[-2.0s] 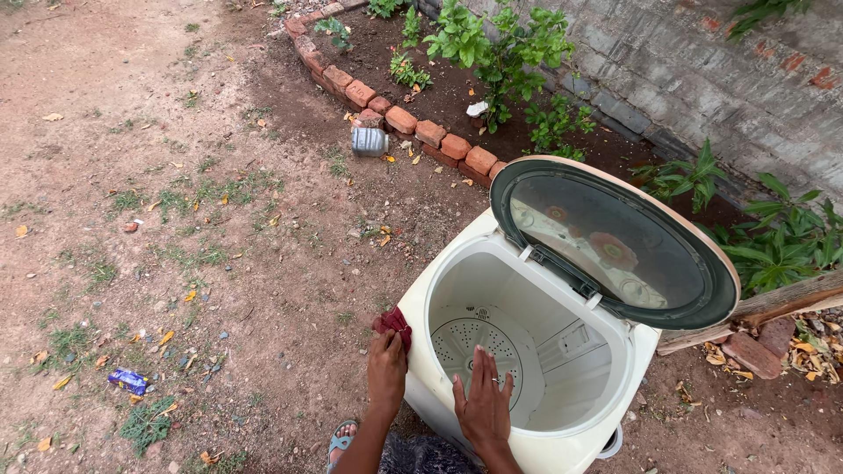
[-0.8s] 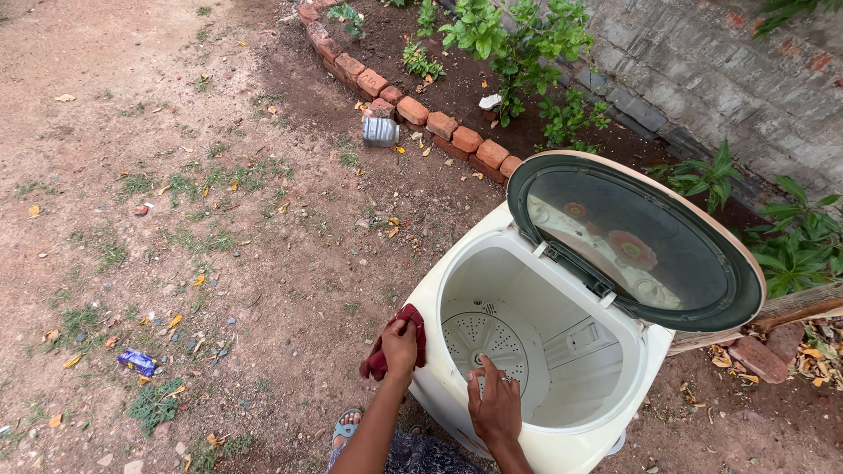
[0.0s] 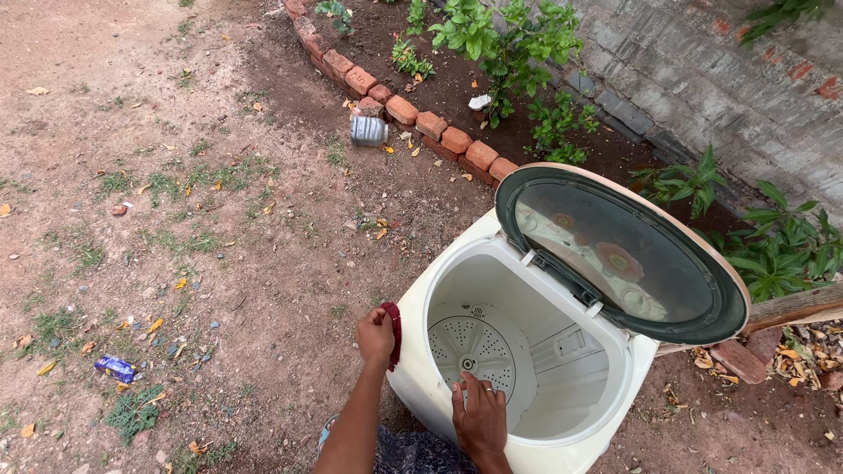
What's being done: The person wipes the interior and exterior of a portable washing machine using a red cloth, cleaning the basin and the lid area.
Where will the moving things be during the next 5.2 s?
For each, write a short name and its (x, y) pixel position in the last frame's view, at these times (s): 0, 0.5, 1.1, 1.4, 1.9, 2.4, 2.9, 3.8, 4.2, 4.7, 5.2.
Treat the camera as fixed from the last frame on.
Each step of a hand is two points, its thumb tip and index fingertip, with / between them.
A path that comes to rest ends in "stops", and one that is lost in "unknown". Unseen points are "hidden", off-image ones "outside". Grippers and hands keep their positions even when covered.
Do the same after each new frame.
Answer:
red cloth: (393, 329) (387, 348) (396, 322) (396, 322) (393, 325) (392, 326) (396, 328) (395, 333) (395, 326) (373, 337) (353, 393)
left hand: (387, 317)/(387, 318) (393, 340)/(392, 332) (398, 321)/(396, 326) (398, 322)/(396, 329) (396, 325)/(391, 334) (396, 318)/(392, 328) (397, 322)/(393, 326) (396, 322)/(388, 334) (394, 315)/(384, 328) (368, 351)/(379, 358) (373, 352)/(350, 365)
right hand: (455, 387)/(463, 376) (455, 390)/(460, 386) (453, 391)/(458, 389) (453, 392)/(458, 389) (452, 392)/(458, 389) (452, 392)/(459, 388) (453, 392)/(462, 383) (454, 390)/(462, 383) (454, 392)/(461, 384) (456, 389)/(462, 387) (392, 345)/(371, 347)

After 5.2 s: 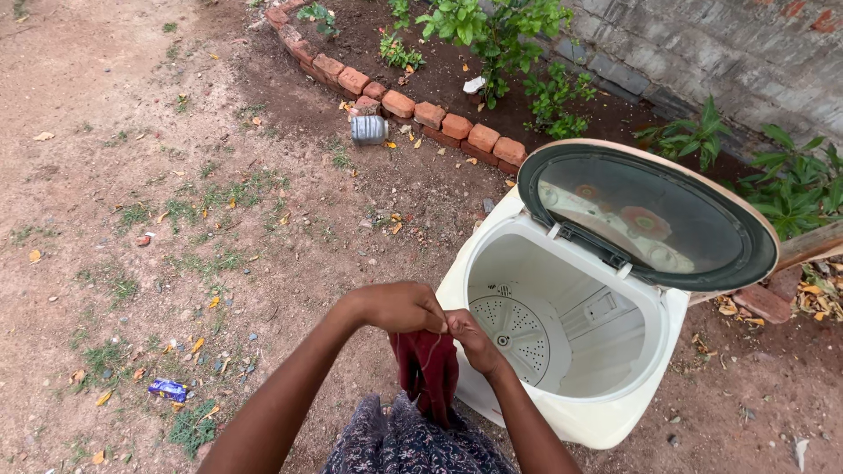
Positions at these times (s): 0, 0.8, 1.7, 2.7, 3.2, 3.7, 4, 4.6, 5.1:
red cloth: (425, 369) (445, 376) (460, 333) (473, 344) (505, 373) (480, 351) (472, 332) (497, 381) (462, 324)
left hand: (442, 328)/(422, 343) (428, 336)/(437, 319) (440, 294)/(450, 277) (440, 304)/(449, 277) (441, 302)/(452, 274) (447, 290)/(450, 275) (445, 292)/(449, 276) (444, 292)/(450, 275) (441, 295)/(458, 279)
right hand: (452, 322)/(429, 328) (457, 382)/(458, 373) (456, 343)/(464, 354) (467, 344)/(477, 337) (498, 379)/(496, 375) (473, 316)/(474, 310) (467, 292)/(466, 279) (516, 376)/(506, 372) (454, 353)/(455, 342)

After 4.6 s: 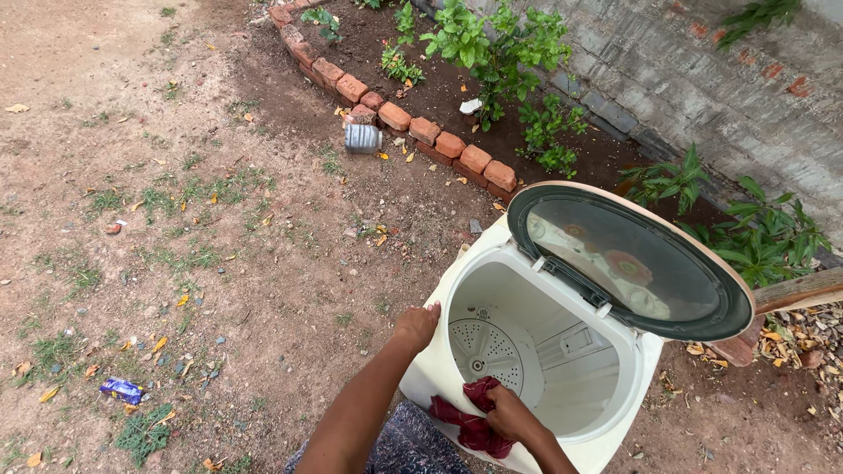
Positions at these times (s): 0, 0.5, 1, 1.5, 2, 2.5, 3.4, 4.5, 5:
red cloth: (474, 416) (444, 355) (444, 340) (449, 369) (434, 361) (432, 323) (435, 357) (530, 454) (523, 446)
left hand: (427, 318)/(435, 301) (424, 322)/(443, 306) (434, 306)/(433, 308) (436, 304)/(434, 303) (424, 306)/(425, 288) (387, 320)/(386, 320) (385, 314)/(382, 314) (428, 367)/(429, 312) (420, 365)/(427, 309)
right hand: (494, 413)/(484, 407) (434, 385)/(436, 374) (391, 348)/(392, 344) (461, 416)/(453, 397) (433, 378)/(425, 362) (431, 291)/(436, 285) (413, 391)/(408, 374) outside/(521, 448) (486, 424)/(498, 415)

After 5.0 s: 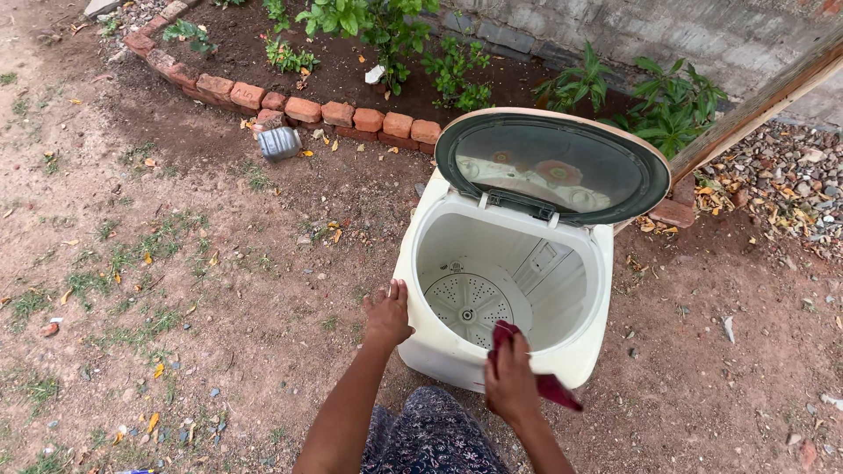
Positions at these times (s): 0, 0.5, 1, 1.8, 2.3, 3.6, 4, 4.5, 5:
red cloth: (527, 363) (472, 366) (471, 370) (530, 382) (532, 386) (505, 385) (518, 390) (575, 388) (493, 384)
left hand: (412, 333)/(400, 280) (412, 327)/(404, 279) (418, 331)/(402, 279) (454, 363)/(419, 308) (452, 365)/(418, 310) (442, 361)/(421, 309) (438, 363)/(418, 310) stops
right hand: (488, 358)/(497, 346) (472, 380)/(473, 358) (468, 392)/(460, 374) (542, 378)/(538, 362) (537, 375)/(530, 359) (472, 386)/(468, 368) (501, 388)/(501, 374) (562, 393)/(558, 368) (488, 398)/(486, 373)

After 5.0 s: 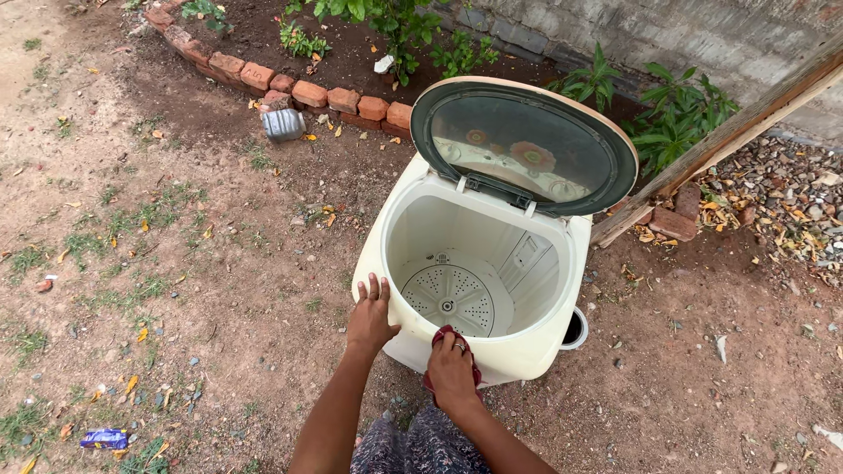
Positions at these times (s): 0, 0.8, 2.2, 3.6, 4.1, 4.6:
red cloth: (452, 358) (509, 369) (459, 362) (524, 364) (546, 345) (569, 303)
left hand: (397, 331)/(384, 277) (383, 335)/(384, 277) (381, 332)/(386, 277) (388, 314)/(389, 276) (521, 339)/(522, 315) (519, 340)/(517, 320)
right hand: (446, 371)/(446, 347) (504, 389)/(498, 370) (449, 378)/(447, 359) (536, 335)/(545, 328) (553, 321)/(562, 320) (580, 246)/(584, 249)

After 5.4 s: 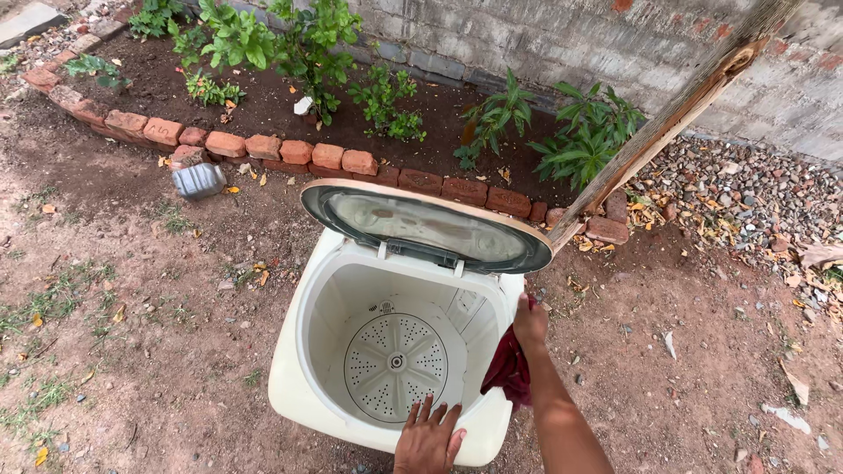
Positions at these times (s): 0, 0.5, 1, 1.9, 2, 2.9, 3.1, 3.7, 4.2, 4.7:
red cloth: (510, 361) (486, 433) (533, 461) (471, 252) (470, 236) (386, 224) (402, 219) (472, 239) (446, 237) (417, 249)
left hand: (461, 428)/(455, 405) (455, 429)/(450, 404) (461, 353)/(457, 314) (436, 165)/(437, 161) (439, 160)/(441, 161) (441, 159)/(438, 163) (444, 160)/(440, 160) (449, 173)/(453, 173) (436, 176)/(440, 175) (421, 170)/(431, 171)
right hand: (521, 296)/(518, 310) (503, 382)/(507, 382) (542, 429)/(540, 410) (456, 245)/(470, 233) (446, 231)/(468, 221) (355, 220)/(354, 201) (385, 225)/(379, 210) (448, 232)/(470, 215) (463, 210)/(477, 214) (425, 244)/(430, 233)

